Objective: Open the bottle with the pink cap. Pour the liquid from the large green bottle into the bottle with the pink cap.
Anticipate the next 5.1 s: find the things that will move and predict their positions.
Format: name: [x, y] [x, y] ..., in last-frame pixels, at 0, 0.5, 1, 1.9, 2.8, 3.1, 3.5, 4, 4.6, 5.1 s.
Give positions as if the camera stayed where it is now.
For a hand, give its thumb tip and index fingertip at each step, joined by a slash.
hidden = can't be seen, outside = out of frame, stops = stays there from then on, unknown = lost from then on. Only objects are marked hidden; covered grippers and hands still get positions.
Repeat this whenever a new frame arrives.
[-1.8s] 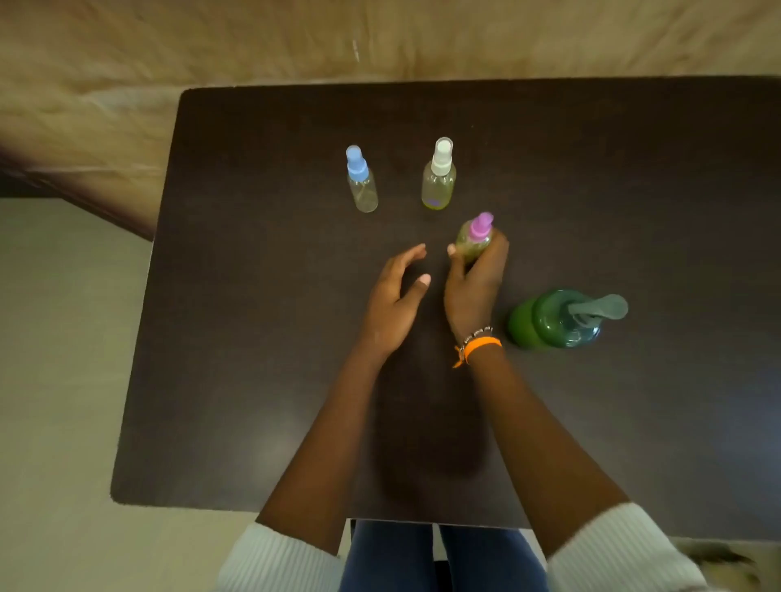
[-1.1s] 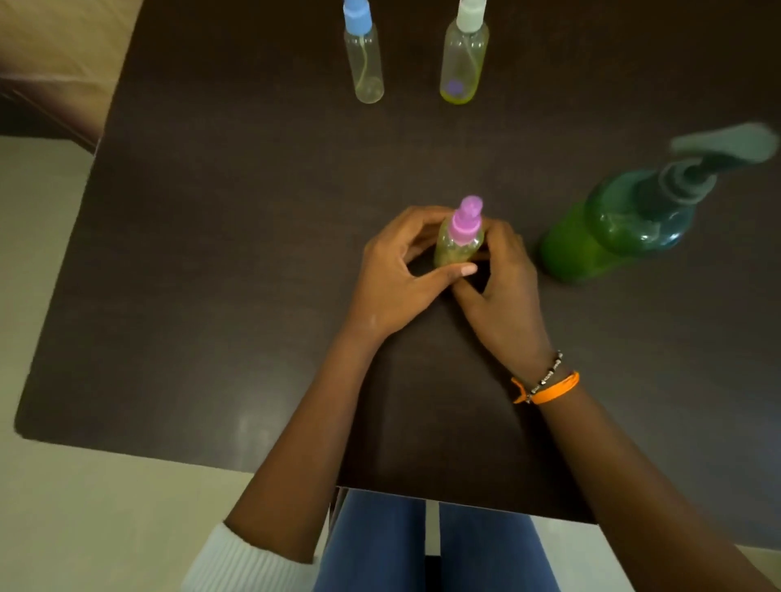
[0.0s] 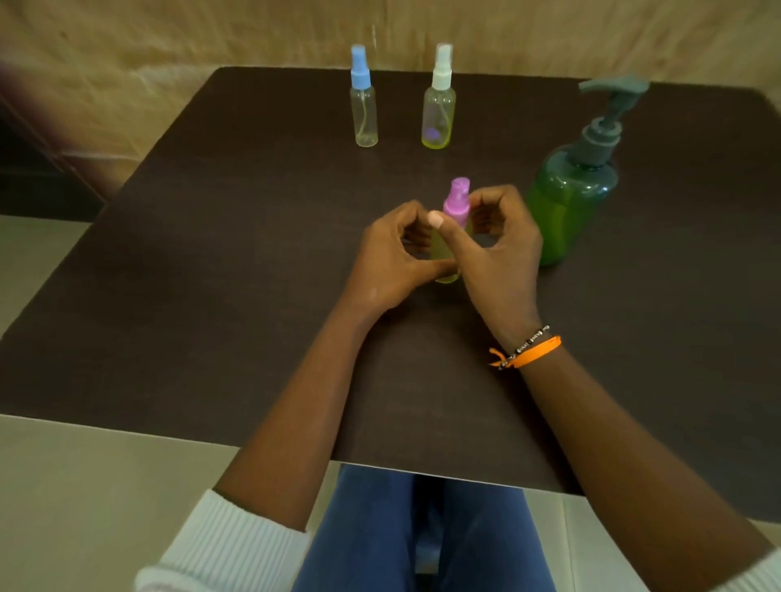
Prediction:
small clear plastic bottle: [448, 247] [452, 247] [452, 259] [426, 294] [455, 253] [448, 246] [449, 249] [453, 240] [456, 236] [463, 237]
pink spray cap with tube: [458, 199] [462, 201] [451, 208] [480, 250] [484, 192] [464, 195] [459, 205] [527, 174] hidden [693, 311]
left hand: [455, 262]/[435, 240] [466, 265]/[447, 241] [463, 271]/[460, 241] [459, 321]/[467, 321] [467, 250]/[468, 218] [466, 244]/[460, 210] [467, 254]/[455, 212] [465, 246]/[462, 202] [470, 244]/[463, 203] [478, 241]/[463, 201]
right hand: [433, 210]/[459, 208] [453, 211]/[465, 207] [453, 211]/[458, 211] [445, 220]/[462, 269] [459, 205]/[473, 187] [449, 214]/[469, 167] [441, 217]/[462, 174] [498, 184]/[523, 126] [671, 254]/[712, 234] [601, 267]/[617, 264]

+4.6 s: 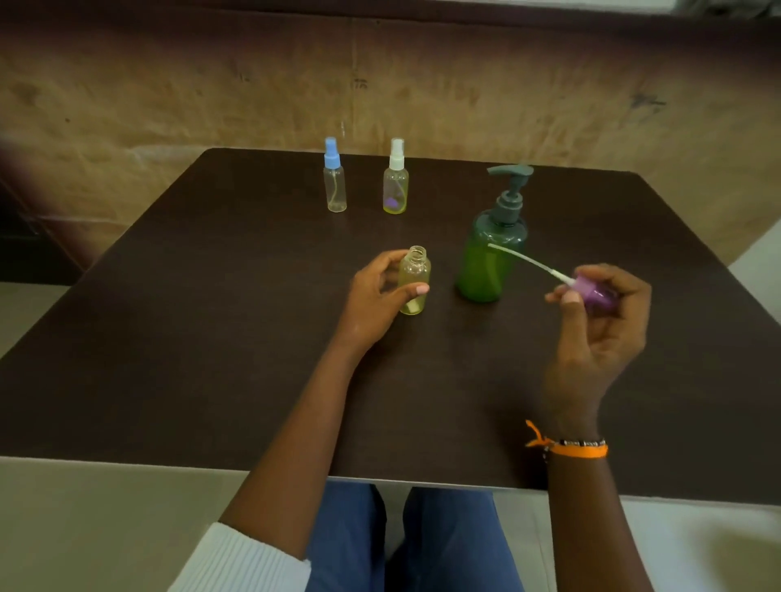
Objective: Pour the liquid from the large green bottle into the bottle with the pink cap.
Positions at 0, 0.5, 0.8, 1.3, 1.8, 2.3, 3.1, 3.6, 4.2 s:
small clear plastic bottle: [414, 281] [420, 281] [421, 281] [421, 281] [421, 281] [423, 284] [459, 235] [450, 224] [462, 222]
pink spray cap with tube: [589, 290] [543, 305] [533, 307] [561, 320] stops
large green pump bottle: [494, 248] [494, 248] [494, 248] [494, 248] [494, 248] [502, 253] [504, 288] [498, 288] [498, 292]
left hand: [426, 287]/[418, 254] [432, 284]/[419, 253] [432, 285]/[416, 253] [433, 285]/[418, 253] [433, 285]/[422, 253] [436, 286]/[424, 254] [481, 245]/[457, 210] [477, 235]/[460, 201] [490, 239]/[475, 202]
right hand: [567, 285]/[587, 268] [532, 304]/[543, 300] [507, 309]/[539, 295] [503, 304]/[540, 288] [487, 259]/[535, 209] [474, 261]/[519, 211] [560, 147]/[533, 169] [502, 152]/[474, 198] [498, 172]/[470, 203]

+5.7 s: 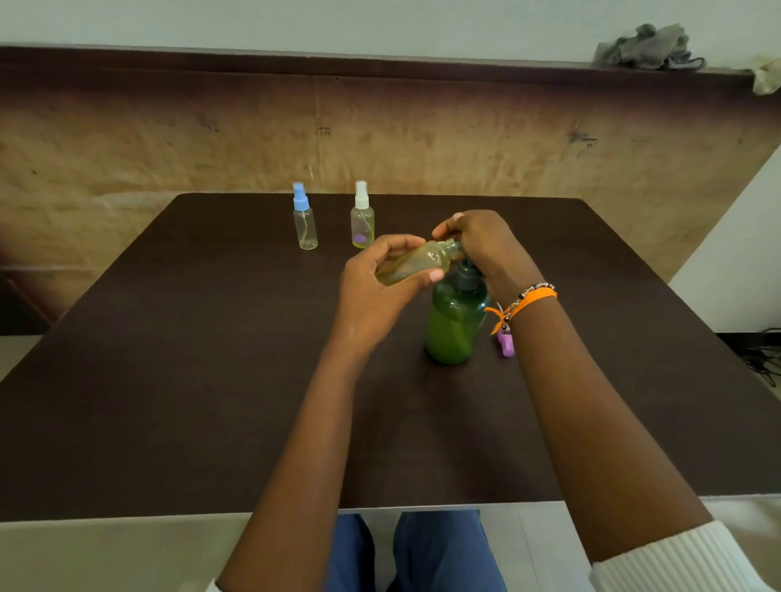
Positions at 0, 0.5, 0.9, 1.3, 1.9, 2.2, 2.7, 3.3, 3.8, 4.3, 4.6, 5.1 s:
left hand: [438, 271]/[424, 241] [443, 269]/[429, 241] [442, 270]/[429, 241] [437, 263]/[427, 242] [435, 287]/[413, 249] [435, 283]/[419, 244] stops
right hand: [452, 225]/[436, 241] [453, 225]/[431, 239] [449, 225]/[427, 240] [443, 223]/[426, 239] [450, 227]/[429, 239] [447, 231]/[429, 243] [447, 225]/[428, 247] [444, 228]/[427, 242] [475, 198]/[444, 243] [472, 214]/[427, 264] [474, 235]/[451, 280] [472, 237]/[449, 281]

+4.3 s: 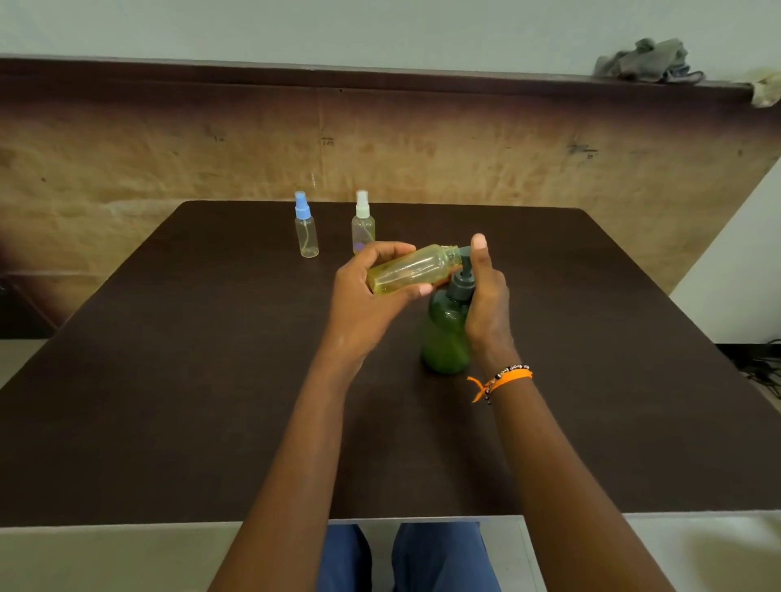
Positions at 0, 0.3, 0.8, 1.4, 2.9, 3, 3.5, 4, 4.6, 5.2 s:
right hand: [467, 227]/[424, 275] [471, 247]/[447, 291] [469, 249]/[445, 292] [471, 235]/[440, 289] [473, 232]/[432, 293] [471, 235]/[439, 289] [475, 238]/[444, 287] [470, 242]/[449, 289] [468, 251]/[434, 288] [463, 243]/[435, 293]

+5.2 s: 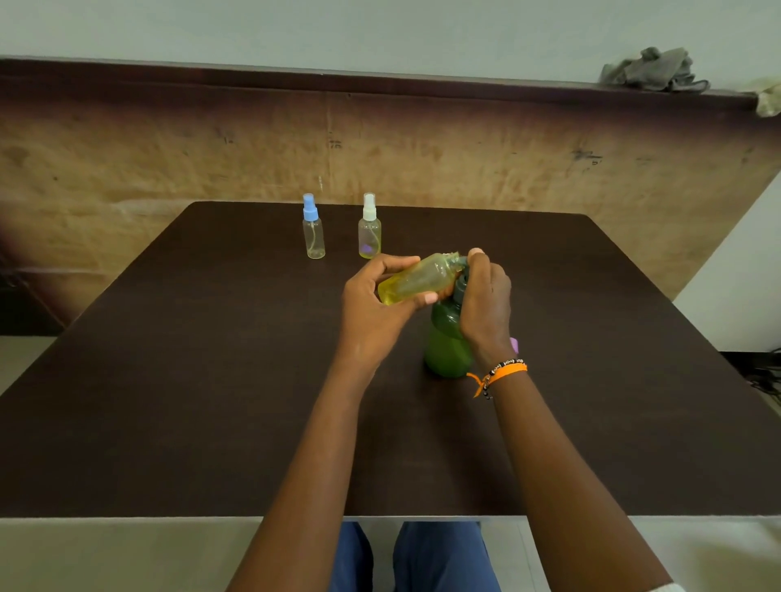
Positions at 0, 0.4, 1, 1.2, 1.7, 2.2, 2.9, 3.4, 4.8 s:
right hand: [473, 246]/[445, 295] [471, 250]/[448, 294] [478, 242]/[456, 296] [481, 240]/[458, 291] [474, 237]/[446, 295] [474, 239]/[442, 296] [474, 253]/[460, 297] [468, 239]/[447, 286] [472, 247]/[442, 289]

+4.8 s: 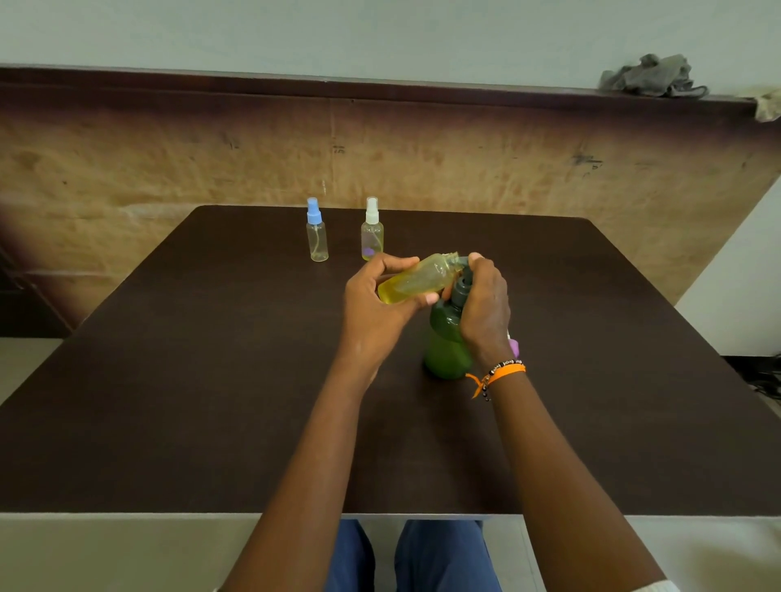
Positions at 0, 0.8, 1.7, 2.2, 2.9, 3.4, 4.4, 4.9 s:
right hand: [470, 249]/[441, 290] [472, 241]/[448, 293] [473, 251]/[459, 290] [476, 251]/[459, 288] [474, 251]/[454, 286] stops

